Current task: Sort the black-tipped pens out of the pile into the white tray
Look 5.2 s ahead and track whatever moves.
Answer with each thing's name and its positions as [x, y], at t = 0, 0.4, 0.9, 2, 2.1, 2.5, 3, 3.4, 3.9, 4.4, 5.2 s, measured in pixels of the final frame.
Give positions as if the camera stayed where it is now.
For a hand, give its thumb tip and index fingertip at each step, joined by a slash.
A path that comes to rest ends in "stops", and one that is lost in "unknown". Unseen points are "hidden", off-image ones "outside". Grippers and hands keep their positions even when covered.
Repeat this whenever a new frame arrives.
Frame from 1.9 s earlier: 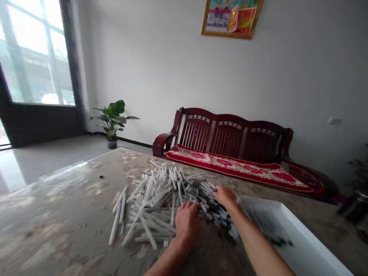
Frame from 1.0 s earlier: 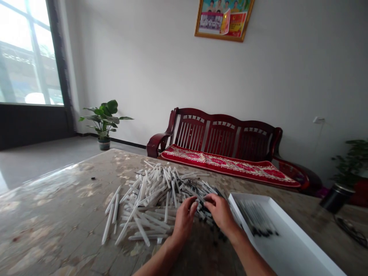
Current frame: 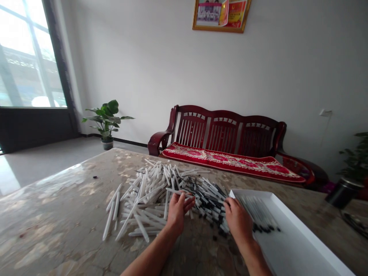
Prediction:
translucent white pen barrel: [179, 192] [176, 193] [177, 193] [184, 195] [185, 196] [188, 198] [190, 198] [191, 199] [192, 201] [193, 200] [200, 206]
small black pen plug: hidden hidden hidden hidden [203, 207] [206, 199] [206, 199] [206, 199] [207, 200] hidden hidden
left hand: [186, 191]/[183, 193] [182, 190]/[180, 193] [181, 190]/[180, 193] [190, 194]/[187, 195] [191, 194]/[188, 195] [195, 198]/[192, 197] [198, 198]/[194, 198] [198, 198]/[194, 199] [201, 200]/[197, 201] [201, 200]/[197, 201] [203, 200]/[207, 216]
right hand: [226, 202]/[224, 203] [224, 202]/[223, 202] [218, 205]/[217, 206] [205, 214]/[199, 215] [205, 209]/[200, 208] [208, 198]/[207, 196] [206, 199]/[206, 198] [206, 199]/[204, 200] [207, 198]/[205, 205] [207, 198]/[207, 209] [213, 194]/[215, 210]

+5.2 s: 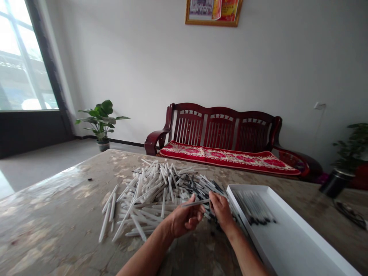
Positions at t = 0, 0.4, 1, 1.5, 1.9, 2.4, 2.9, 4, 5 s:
white shallow tray: [276, 227] [276, 227] [276, 227] [276, 227] [276, 227] [276, 227] [276, 227] [281, 227] [270, 206]
translucent white pen barrel: [197, 203] [185, 195] [183, 193] [185, 193] [187, 194] [189, 194] [225, 189] hidden hidden
translucent pen cap: hidden hidden [211, 195] [209, 195] [201, 196] [202, 194] hidden hidden hidden
left hand: [199, 196]/[204, 212] [191, 189]/[190, 192] [189, 193]/[186, 192] [190, 192]/[186, 192] [192, 193]/[189, 193] [193, 194]/[190, 193] [208, 209]/[204, 208] [230, 275]/[236, 238] [222, 219]/[228, 216]
right hand: [209, 191]/[212, 206] [207, 212]/[205, 211] [209, 193]/[209, 193] [207, 196]/[209, 195] [202, 197]/[202, 195] [200, 199]/[200, 192] [230, 184]/[227, 187] [236, 212]/[232, 200] [232, 212]/[229, 196]

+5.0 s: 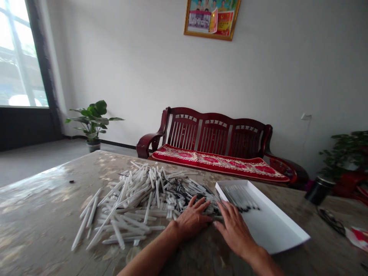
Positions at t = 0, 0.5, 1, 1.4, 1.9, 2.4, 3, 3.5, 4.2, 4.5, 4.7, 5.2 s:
translucent white pen barrel: hidden hidden hidden hidden hidden hidden hidden [163, 190] [165, 189] [171, 195] [173, 197] [174, 199]
left hand: [208, 226]/[214, 222] [190, 218]/[196, 208] [171, 198]/[170, 204] [156, 192]/[160, 191] [171, 213]/[169, 210] [162, 213]/[166, 210] [177, 202]/[181, 200] [165, 188]/[167, 189] [169, 189]/[171, 189] [176, 196]/[179, 193] [178, 197]/[181, 194] [180, 198]/[182, 196]
right hand: [219, 219]/[217, 202] [217, 207]/[211, 201] [189, 210]/[184, 206] [169, 215]/[167, 206] [186, 205]/[182, 204] [187, 210]/[183, 204] [201, 198]/[197, 193] [195, 201]/[194, 200] [194, 188]/[195, 189] [194, 185]/[195, 187] [190, 188]/[191, 189] unknown

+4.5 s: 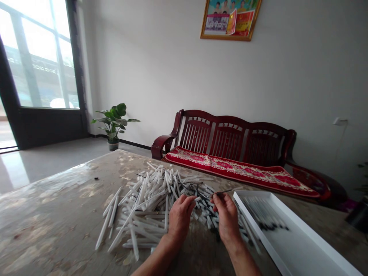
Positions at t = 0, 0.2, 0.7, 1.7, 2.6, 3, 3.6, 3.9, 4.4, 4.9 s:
translucent white pen barrel: [189, 201] [190, 203] [192, 206] [190, 205] [198, 209] [200, 211] [201, 210] [202, 211] [203, 212] [205, 213]
left hand: [194, 203]/[197, 200] [196, 204]/[198, 201] [198, 205]/[200, 204] [194, 198]/[193, 203] [201, 207]/[196, 208] [202, 208]/[197, 209] [203, 209]/[199, 210] [204, 209]/[200, 210] stops

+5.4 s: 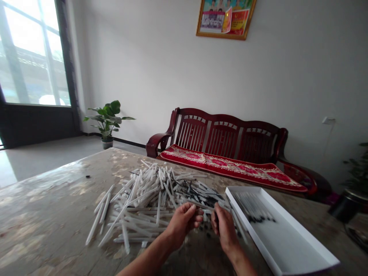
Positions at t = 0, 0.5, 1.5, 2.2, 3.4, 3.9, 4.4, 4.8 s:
translucent white pen barrel: [200, 210] [191, 207] [190, 202] [194, 206] [259, 198] [260, 206] [258, 209] hidden
left hand: [198, 205]/[198, 210] [192, 200]/[192, 205] [193, 203]/[190, 202] [197, 206]/[195, 205] [200, 214]/[197, 214] [200, 215]/[197, 214] [200, 213]/[197, 213] [198, 211]/[195, 212]
right hand: [215, 203]/[213, 221] [203, 211]/[201, 212] [206, 203]/[207, 203] [205, 206]/[206, 203] [257, 193]/[257, 194] [259, 200]/[256, 198] [257, 203]/[254, 203] [260, 191]/[258, 192]

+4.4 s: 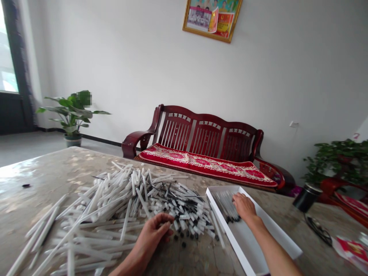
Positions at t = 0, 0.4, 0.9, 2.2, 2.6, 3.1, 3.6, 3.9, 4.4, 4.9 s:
translucent white pen barrel: hidden hidden hidden [197, 197] [195, 201] [169, 219] [157, 213] [154, 210] [152, 210] [163, 220]
left hand: [175, 222]/[173, 221] [174, 220]/[171, 220] [173, 221]/[171, 220] [167, 218]/[166, 212] [168, 218]/[167, 214] [168, 212]/[170, 217] [164, 210]/[163, 211] [159, 207]/[157, 209] [158, 205]/[155, 209] [171, 213]/[169, 219]
right hand: [236, 202]/[233, 203] [239, 191]/[237, 192] [239, 205]/[235, 209] [200, 201]/[200, 202] [204, 203]/[205, 203] [176, 218]/[173, 219] [199, 208]/[197, 208] [200, 209]/[196, 209] [194, 222]/[187, 222] [183, 221]/[183, 215]

